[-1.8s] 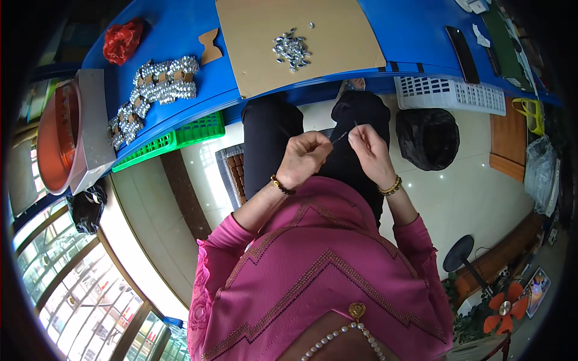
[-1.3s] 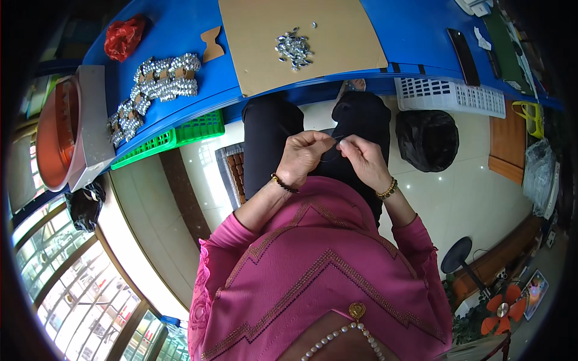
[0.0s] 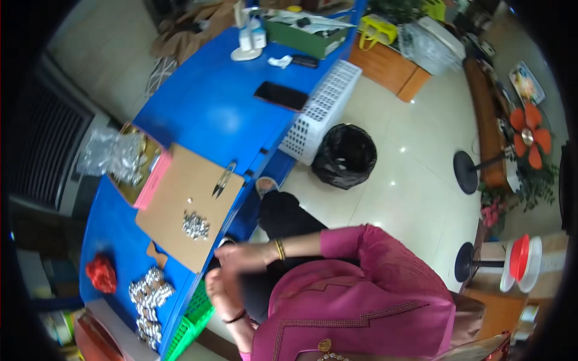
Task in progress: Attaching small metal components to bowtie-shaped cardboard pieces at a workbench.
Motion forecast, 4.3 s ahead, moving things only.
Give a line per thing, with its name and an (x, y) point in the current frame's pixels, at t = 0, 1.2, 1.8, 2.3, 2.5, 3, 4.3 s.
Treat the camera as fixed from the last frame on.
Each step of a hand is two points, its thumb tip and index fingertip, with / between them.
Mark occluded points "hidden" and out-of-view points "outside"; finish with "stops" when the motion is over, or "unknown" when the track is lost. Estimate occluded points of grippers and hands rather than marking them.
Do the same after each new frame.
bowtie-shaped cardboard piece: (157, 255) (157, 255) (157, 255) (153, 246) (152, 254) (240, 275) (239, 274)
long thin thread: hidden (261, 287) hidden hidden hidden (250, 271) (244, 269)
left hand: (216, 274)/(219, 272) outside (164, 271)/(165, 272) (153, 251)/(147, 255) (151, 255)/(146, 259) (238, 272)/(236, 265) (243, 272)/(239, 268)
right hand: (228, 266)/(221, 264) (360, 175)/(355, 175) (425, 190)/(423, 192) (363, 190)/(362, 190) (318, 195)/(317, 193) (234, 259)/(233, 256) (249, 267)/(245, 266)

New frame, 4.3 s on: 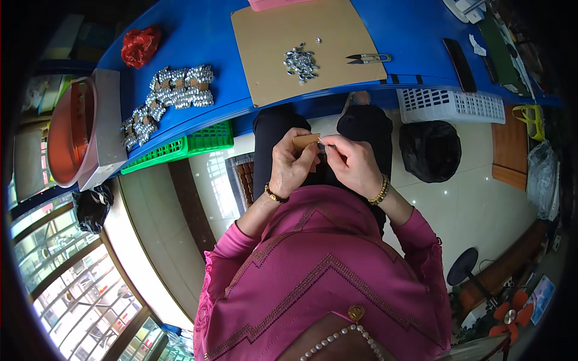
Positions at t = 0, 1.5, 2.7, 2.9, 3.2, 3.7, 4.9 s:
bowtie-shaped cardboard piece: (306, 143) (217, 149) (315, 171) (316, 171) (316, 172) (317, 172) (179, 183)
long thin thread: (321, 144) (325, 167) (331, 158) (332, 159) (332, 160) (335, 158) (333, 163)
left hand: (314, 146)/(315, 138) (191, 129)/(196, 125) (323, 158)/(327, 157) (324, 158)/(328, 157) (325, 159)/(329, 158) (329, 159)/(331, 158) (167, 167)/(166, 163)
right hand: (329, 148)/(328, 143) (453, 206)/(452, 208) (339, 161)/(339, 160) (339, 162)/(339, 160) (340, 163)/(339, 162) (335, 160)/(335, 154) (477, 170)/(476, 167)

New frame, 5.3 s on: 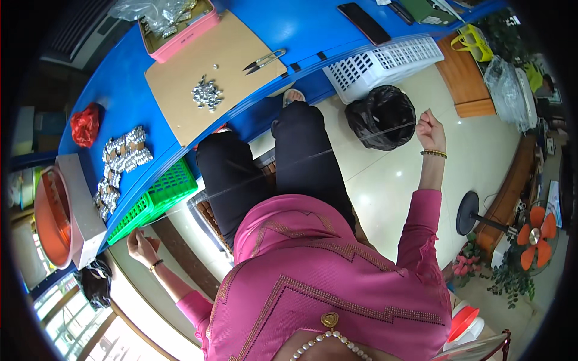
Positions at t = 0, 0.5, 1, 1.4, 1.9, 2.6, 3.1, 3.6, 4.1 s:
bowtie-shaped cardboard piece: (151, 245) (153, 245) (158, 240) (159, 234) (161, 231) (158, 235) (157, 234) (160, 239) (162, 232)
long thin thread: (280, 167) (296, 164) (304, 156) (304, 151) (306, 157) (297, 158) (257, 179) (242, 186) (256, 177)
left hand: (137, 230)/(135, 227) (140, 228)/(140, 228) (146, 226)/(146, 224) (148, 220)/(146, 219) (150, 216)/(148, 214) (147, 220)/(146, 220) (148, 223)/(149, 223) (151, 227)/(151, 225) (154, 219)/(155, 219)
right hand: (430, 114)/(426, 108) (434, 110)/(429, 109) (432, 106)/(427, 106) (432, 109)/(428, 107) (433, 115)/(429, 114) (429, 112)/(424, 109) (429, 122)/(428, 116) (431, 125)/(425, 115) (438, 124)/(432, 118)

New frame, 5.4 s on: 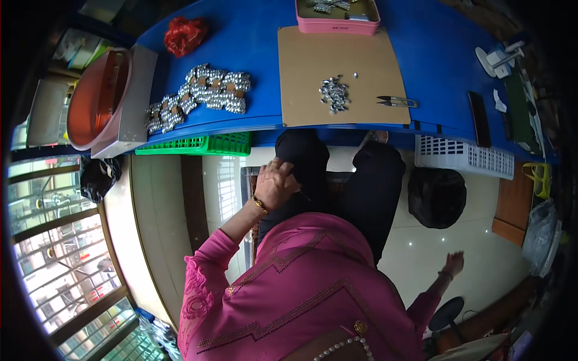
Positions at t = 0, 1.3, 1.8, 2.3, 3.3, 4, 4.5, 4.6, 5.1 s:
long thin thread: (312, 202) (336, 197) (349, 189) (338, 185) stops
left hand: (293, 176)/(291, 164) (331, 112)/(332, 110) (337, 128)/(341, 125) (345, 138)/(348, 135) (330, 113)/(332, 110) (339, 120)/(342, 117) unknown
right hand: (463, 252)/(460, 250) (353, 135)/(353, 129) (353, 139)/(350, 130) (351, 141)/(351, 136) (354, 133)/(356, 132) (353, 132)/(351, 124) unknown

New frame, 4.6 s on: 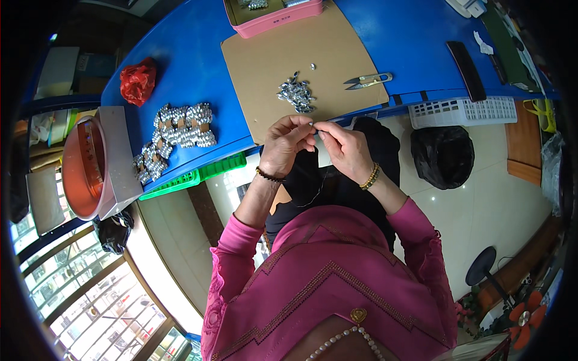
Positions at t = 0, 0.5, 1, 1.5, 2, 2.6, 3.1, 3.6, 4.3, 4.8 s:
long thin thread: (321, 190) (320, 190) (307, 186) (319, 187) (315, 186) (315, 190) (322, 188) (312, 178) stops
left hand: (306, 125)/(309, 120) (318, 135)/(322, 132) (296, 113)/(299, 108) (306, 120)/(306, 118) (306, 126)/(304, 123) (311, 133)/(313, 130) (320, 146)/(325, 145) (299, 109)/(300, 105) (306, 122)/(311, 119) (316, 132)/(317, 132)
right hand: (324, 132)/(320, 125) (323, 132)/(326, 128) (331, 117)/(331, 122) (320, 128)/(320, 124) (321, 130)/(318, 123) (322, 134)/(321, 133) (329, 121)/(330, 120) (323, 125)/(325, 127) (321, 128)/(321, 126) (319, 131)/(320, 130)

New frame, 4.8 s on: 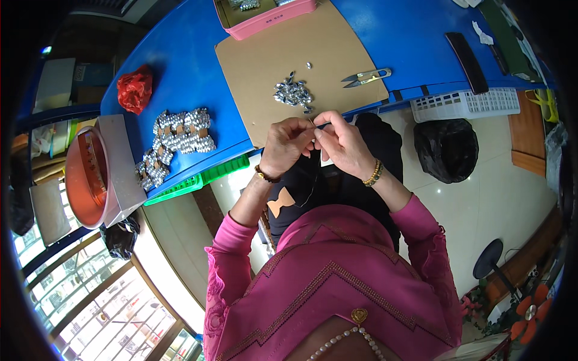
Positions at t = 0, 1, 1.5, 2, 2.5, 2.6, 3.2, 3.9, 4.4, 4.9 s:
long thin thread: (314, 184) (315, 188) (315, 191) (315, 191) (316, 192) (316, 192) (315, 193) (315, 192) (316, 192) (312, 196)
left hand: (315, 132)/(317, 132) (305, 113)/(305, 110) (311, 119)/(310, 115) (307, 117)/(306, 113) (310, 121)/(309, 117) (312, 123)/(311, 118) (313, 108)/(315, 104) (314, 117)/(314, 112) (315, 120)/(315, 117) (321, 136)/(322, 131)
right hand: (318, 132)/(319, 130) (328, 116)/(329, 119) (322, 125)/(323, 120) (323, 125)/(319, 118) (322, 124)/(322, 121) (321, 124)/(323, 121) (333, 112)/(333, 116) (326, 123)/(327, 119) (326, 122)/(326, 119) (331, 117)/(330, 113)

